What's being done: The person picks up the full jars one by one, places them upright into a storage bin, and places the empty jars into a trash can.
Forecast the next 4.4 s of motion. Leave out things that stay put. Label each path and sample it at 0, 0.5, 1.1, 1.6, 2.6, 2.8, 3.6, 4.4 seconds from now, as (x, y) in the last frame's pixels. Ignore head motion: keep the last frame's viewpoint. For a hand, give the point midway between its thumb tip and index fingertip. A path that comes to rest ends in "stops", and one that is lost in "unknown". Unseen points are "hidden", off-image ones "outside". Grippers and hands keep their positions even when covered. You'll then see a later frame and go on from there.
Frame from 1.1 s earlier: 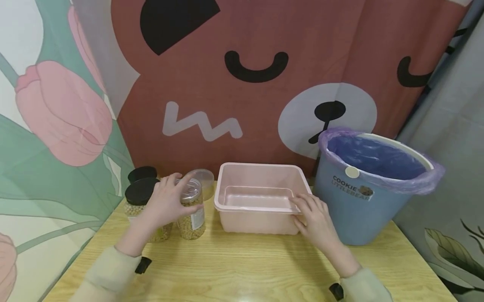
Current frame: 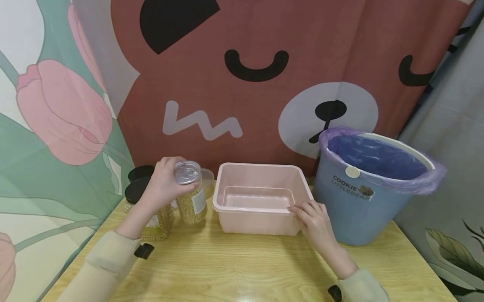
silver-lidded jar of beans: (191, 195) (194, 171) (217, 159) (251, 163) (282, 186) (283, 188) stops
left hand: (192, 174) (192, 145) (219, 130) (253, 137) (287, 169) (288, 172) (291, 172) (242, 159)

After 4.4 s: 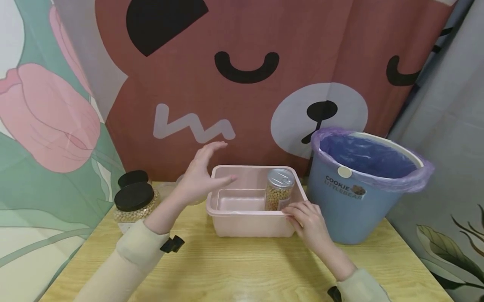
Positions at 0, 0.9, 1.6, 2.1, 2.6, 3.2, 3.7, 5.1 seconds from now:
black-lidded jar of soybeans: (138, 210) (138, 210) (140, 215) (141, 215) (142, 215) (147, 221) (152, 218) (198, 154)
left hand: (234, 161) (132, 182) (129, 197) (131, 197) (132, 197) (139, 201) (145, 194) (196, 126)

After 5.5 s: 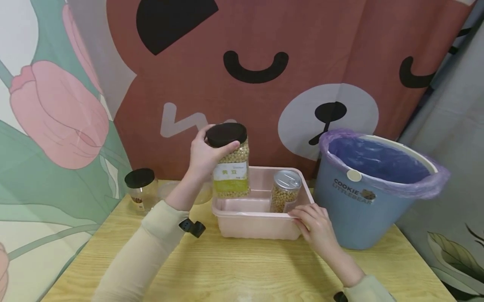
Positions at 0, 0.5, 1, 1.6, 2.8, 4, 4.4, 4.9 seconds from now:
black-lidded jar of soybeans: hidden (241, 178) (244, 188) (244, 192) stops

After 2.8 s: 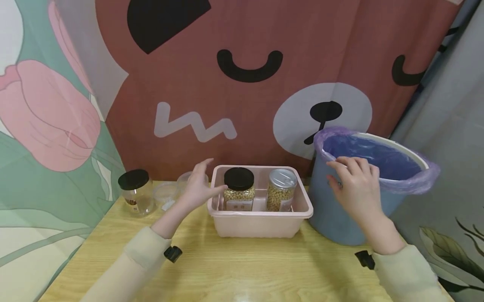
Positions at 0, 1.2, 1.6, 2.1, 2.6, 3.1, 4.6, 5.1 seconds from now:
empty black-lidded jar: (138, 193) (138, 193) (139, 192) (138, 193) (138, 193) (137, 186) (225, 130) hidden
blue trash can with purple liner: (364, 187) (361, 196) (361, 196) (361, 197) (361, 197) (361, 197) hidden hidden
left hand: (221, 172) (158, 186) (135, 180) (132, 183) (132, 184) (131, 177) (221, 113) unknown
right hand: (330, 170) (351, 185) stops

